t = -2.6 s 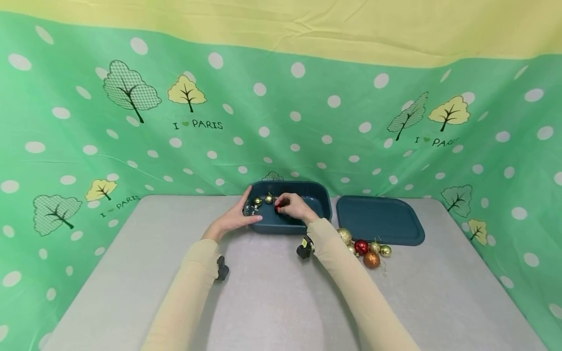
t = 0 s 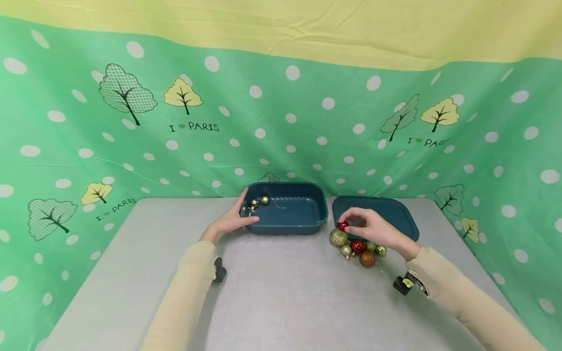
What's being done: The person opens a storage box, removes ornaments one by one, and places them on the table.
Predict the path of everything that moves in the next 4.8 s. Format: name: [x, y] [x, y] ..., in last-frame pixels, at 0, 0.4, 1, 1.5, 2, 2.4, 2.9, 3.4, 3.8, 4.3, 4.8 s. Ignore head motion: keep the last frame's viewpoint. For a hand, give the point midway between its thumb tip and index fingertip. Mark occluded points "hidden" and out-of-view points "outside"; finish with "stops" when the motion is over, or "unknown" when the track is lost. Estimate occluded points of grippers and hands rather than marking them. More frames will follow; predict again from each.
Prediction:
small shiny red ball ornament: [342, 226] [356, 236] [377, 248] [384, 258] [385, 262] stops
right hand: [341, 228] [355, 236] [376, 248] [385, 259] [385, 263] [387, 262] [374, 247] [342, 239] [323, 231] [308, 222] [298, 209]

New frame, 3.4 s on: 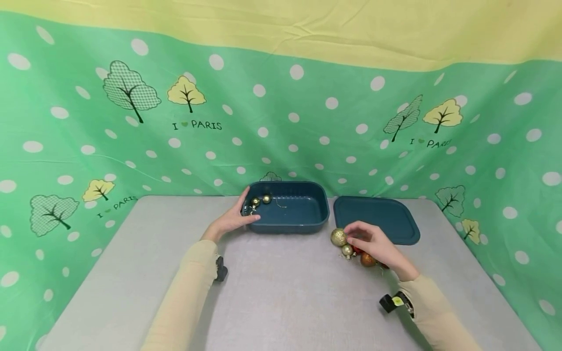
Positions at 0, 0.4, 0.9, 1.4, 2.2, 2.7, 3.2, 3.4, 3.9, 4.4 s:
small matte gold ball ornament: [267, 199] [267, 199] [267, 199] [267, 199] [267, 199] [266, 199] [266, 199] [265, 200] [264, 208] [264, 211]
right hand: [344, 238] [325, 231] [310, 221] [300, 208] [270, 202] [262, 200] [261, 196] [260, 198] [259, 205] [262, 212]

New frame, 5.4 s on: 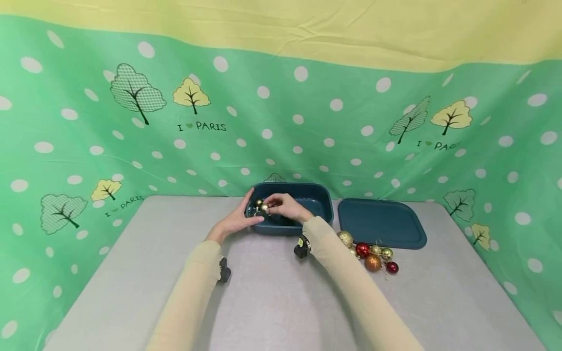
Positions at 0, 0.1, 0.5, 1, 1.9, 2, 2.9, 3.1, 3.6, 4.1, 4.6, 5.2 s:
small matte gold ball ornament: [264, 208] [265, 207] [271, 203] [283, 207] [317, 221] [324, 222] [358, 232] [366, 233] [387, 241] [401, 255] stops
right hand: [262, 209] [262, 207] [267, 204] [280, 208] [316, 222] [321, 223] [357, 233] [365, 234] [387, 243] [402, 258] [404, 259] [403, 247]

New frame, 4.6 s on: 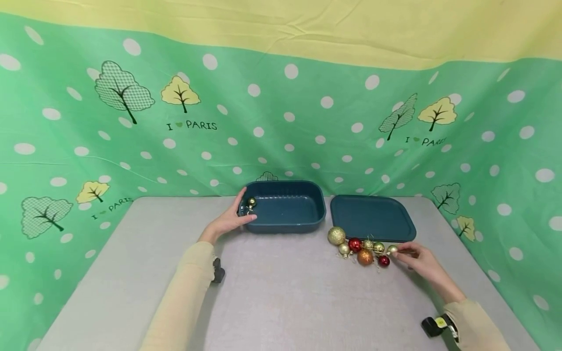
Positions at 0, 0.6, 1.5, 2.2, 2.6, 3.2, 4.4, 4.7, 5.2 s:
right hand: [394, 253] [393, 242] [356, 225] [327, 222] [308, 215] [279, 210] [249, 202] [250, 201] [247, 205]

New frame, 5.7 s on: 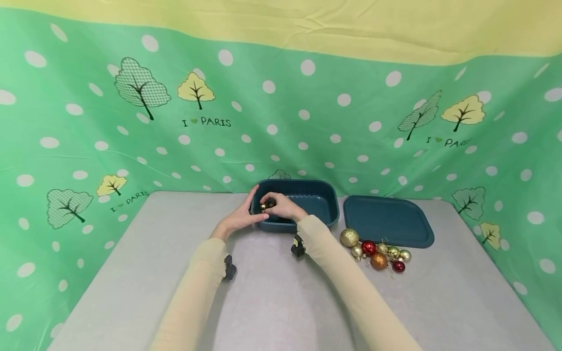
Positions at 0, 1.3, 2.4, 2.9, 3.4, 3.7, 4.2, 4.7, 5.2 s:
small shiny gold ball ornament: [264, 205] [270, 199] [290, 227] [309, 242] [325, 252] [336, 247] [362, 246] [388, 251] [406, 255]
right hand: [259, 208] [266, 198] [285, 229] [303, 247] [320, 257] [332, 252] [360, 248] [386, 252] [405, 256]

